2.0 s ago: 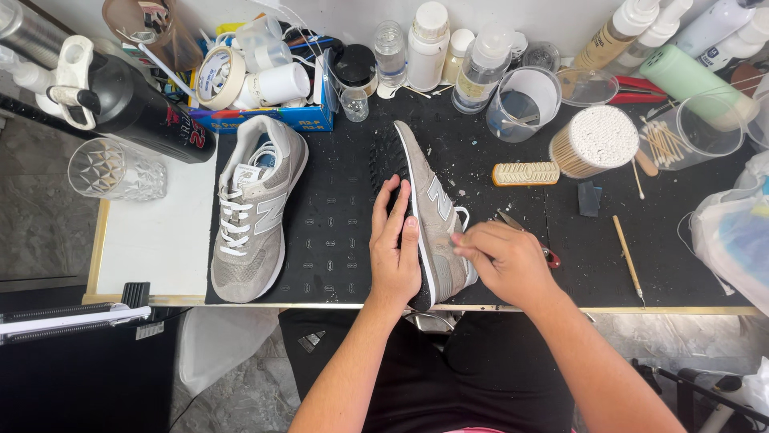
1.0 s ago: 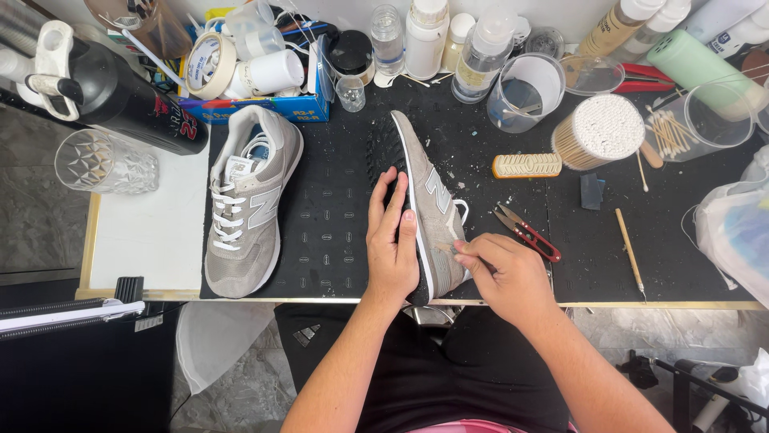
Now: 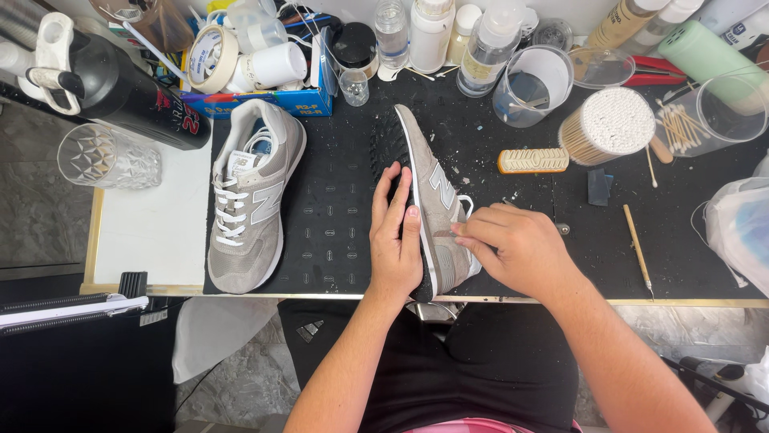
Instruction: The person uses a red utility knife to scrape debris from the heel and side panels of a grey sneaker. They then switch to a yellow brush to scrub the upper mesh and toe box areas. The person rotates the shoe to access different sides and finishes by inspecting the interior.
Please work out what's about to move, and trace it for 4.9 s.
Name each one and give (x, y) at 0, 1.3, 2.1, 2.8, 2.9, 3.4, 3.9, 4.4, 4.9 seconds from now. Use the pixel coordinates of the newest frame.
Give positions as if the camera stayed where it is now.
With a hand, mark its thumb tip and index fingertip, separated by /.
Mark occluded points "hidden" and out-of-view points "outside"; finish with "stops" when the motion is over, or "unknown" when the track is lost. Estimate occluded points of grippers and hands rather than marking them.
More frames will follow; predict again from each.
red utility knife: (471, 232) (500, 226) (500, 231) (503, 235) (495, 243) (495, 243) (491, 242) (476, 243) (474, 230)
left hand: (411, 207)/(408, 171) (411, 207)/(408, 172) (412, 206)/(409, 171) (406, 212)/(405, 175) (400, 219)/(405, 187) (449, 299)/(432, 274) (444, 256)/(409, 212) (441, 254)/(404, 198) (440, 253)/(406, 199)
right hand: (461, 241)/(459, 229) (464, 237)/(460, 233) (463, 243)/(461, 243) (468, 250)/(467, 245) (480, 246)/(481, 233) (491, 254)/(491, 233) (475, 247)/(471, 225) (466, 247)/(463, 228) (466, 235)/(464, 218)

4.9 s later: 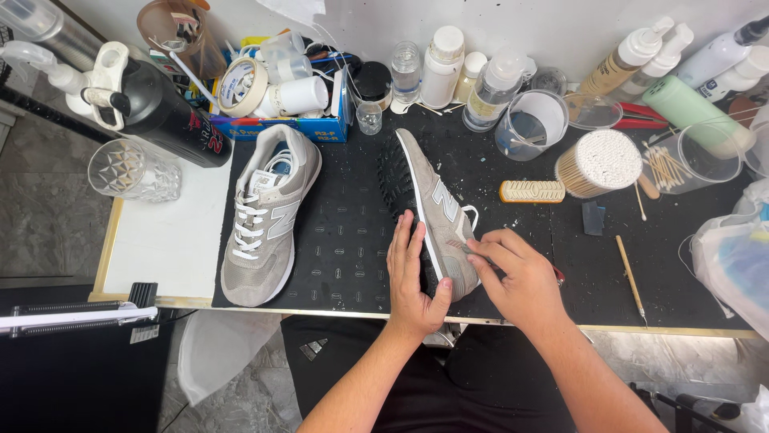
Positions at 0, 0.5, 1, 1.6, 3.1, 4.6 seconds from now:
red utility knife: (481, 255) (484, 268) (481, 258) (481, 256) (478, 254) (483, 234)
right hand: (473, 260)/(472, 244) (472, 268)/(468, 255) (472, 260)/(469, 246) (471, 257)/(468, 243) (470, 257)/(468, 242) (467, 241)/(462, 232)

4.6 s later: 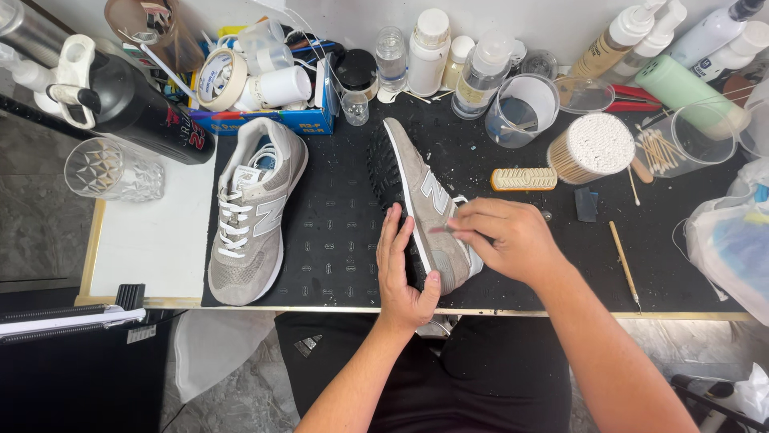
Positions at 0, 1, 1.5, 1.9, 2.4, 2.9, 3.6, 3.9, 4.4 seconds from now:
grey sneaker: (429, 209) (427, 207) (427, 206) (426, 205) (423, 207) (422, 211) (418, 209) (420, 197) (426, 194)
red utility knife: (475, 226) (475, 248) (471, 249) (477, 252) (484, 246) (484, 255) (516, 260) (508, 256) (499, 243)
left hand: (438, 268)/(408, 218) (436, 264)/(406, 216) (437, 265)/(407, 217) (437, 264)/(408, 216) (438, 281)/(433, 258) (421, 269)/(416, 258) (446, 299)/(441, 285) (457, 289)/(441, 214) (468, 279)/(423, 212)
right hand: (459, 234)/(453, 225) (462, 249)/(457, 236) (458, 251)/(456, 238) (461, 256)/(457, 240) (484, 255)/(482, 242) (483, 262)/(479, 251) (523, 250)/(518, 236) (513, 249)/(510, 236) (479, 236)/(480, 224)

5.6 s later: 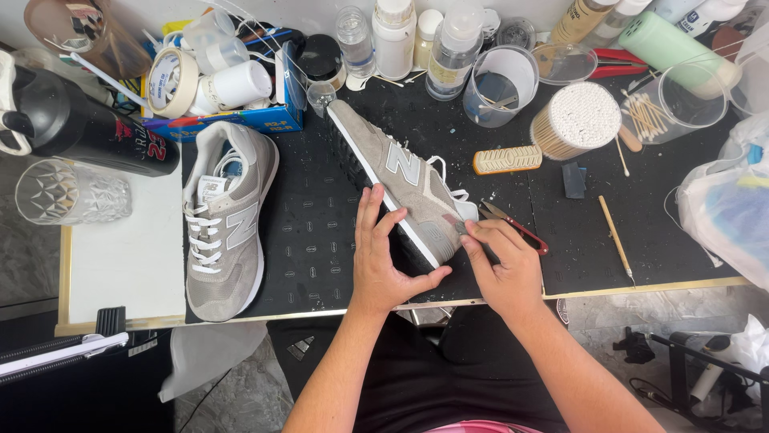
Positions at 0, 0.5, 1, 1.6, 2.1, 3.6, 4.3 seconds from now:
grey sneaker: (400, 183) (400, 185) (408, 179) (410, 182) (410, 184) (399, 207) (395, 209)
red utility knife: (481, 239) (487, 225) (482, 212) (480, 209) stops
left hand: (450, 269)/(403, 209) (427, 247)/(395, 199) (411, 200)/(408, 191) (418, 192)/(411, 171) (412, 191)/(409, 184) (404, 211)/(397, 206) (397, 246)/(392, 232)
right hand: (465, 240)/(468, 226) (476, 225)/(480, 212) (458, 219)/(460, 199) (461, 218)/(460, 202) (460, 218)/(458, 204) (469, 211)/(462, 197) (468, 214)/(463, 199)

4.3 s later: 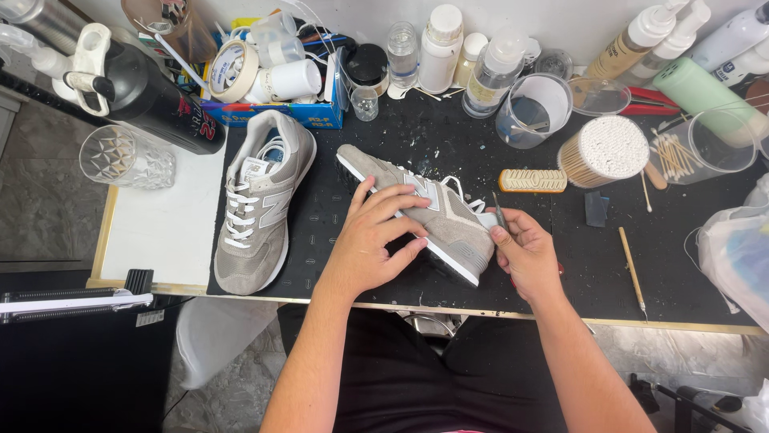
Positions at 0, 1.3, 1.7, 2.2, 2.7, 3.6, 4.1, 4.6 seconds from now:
red utility knife: (502, 221) (481, 216) (479, 220) (485, 220) (482, 206) (483, 211) (542, 200) (566, 237)
red-handled thread snips: (559, 266) (559, 266) (559, 266) (559, 266) (559, 266) (559, 266) (559, 266) (524, 239)
left hand: (423, 247)/(420, 233) (436, 276)/(422, 186) (438, 276)/(422, 184) (437, 275)/(424, 189) (439, 276)/(425, 188) (440, 275)/(422, 185) (442, 255)/(432, 212) (424, 233)/(400, 223)
right hand: (491, 228)/(488, 213) (473, 232)/(465, 213) (468, 236)/(462, 216) (477, 239)/(465, 225) (457, 235)/(436, 222) (459, 232)/(438, 219) (526, 199)/(534, 180) (514, 250)/(523, 231)

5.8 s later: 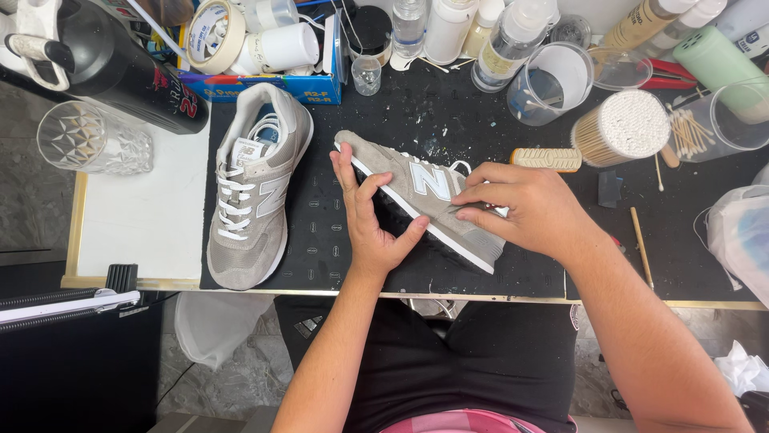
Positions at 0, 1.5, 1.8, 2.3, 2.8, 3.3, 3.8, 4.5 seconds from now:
red-handled thread snips: (478, 208) (480, 208) (478, 207) (472, 210) (459, 213) (449, 220) (465, 209) (487, 193)
left hand: (429, 214)/(389, 176) (431, 215)/(389, 176) (431, 215)/(389, 176) (430, 215)/(389, 176) (416, 211)/(389, 172) (409, 214)/(390, 169) (405, 213)/(389, 170) (408, 207)/(387, 176)
right hand: (460, 218)/(458, 202) (461, 216)/(462, 200) (459, 216)/(460, 203) (462, 220)/(464, 203) (455, 226)/(456, 207) (456, 223)/(452, 213) (460, 222)/(447, 213) (478, 200)/(484, 181)

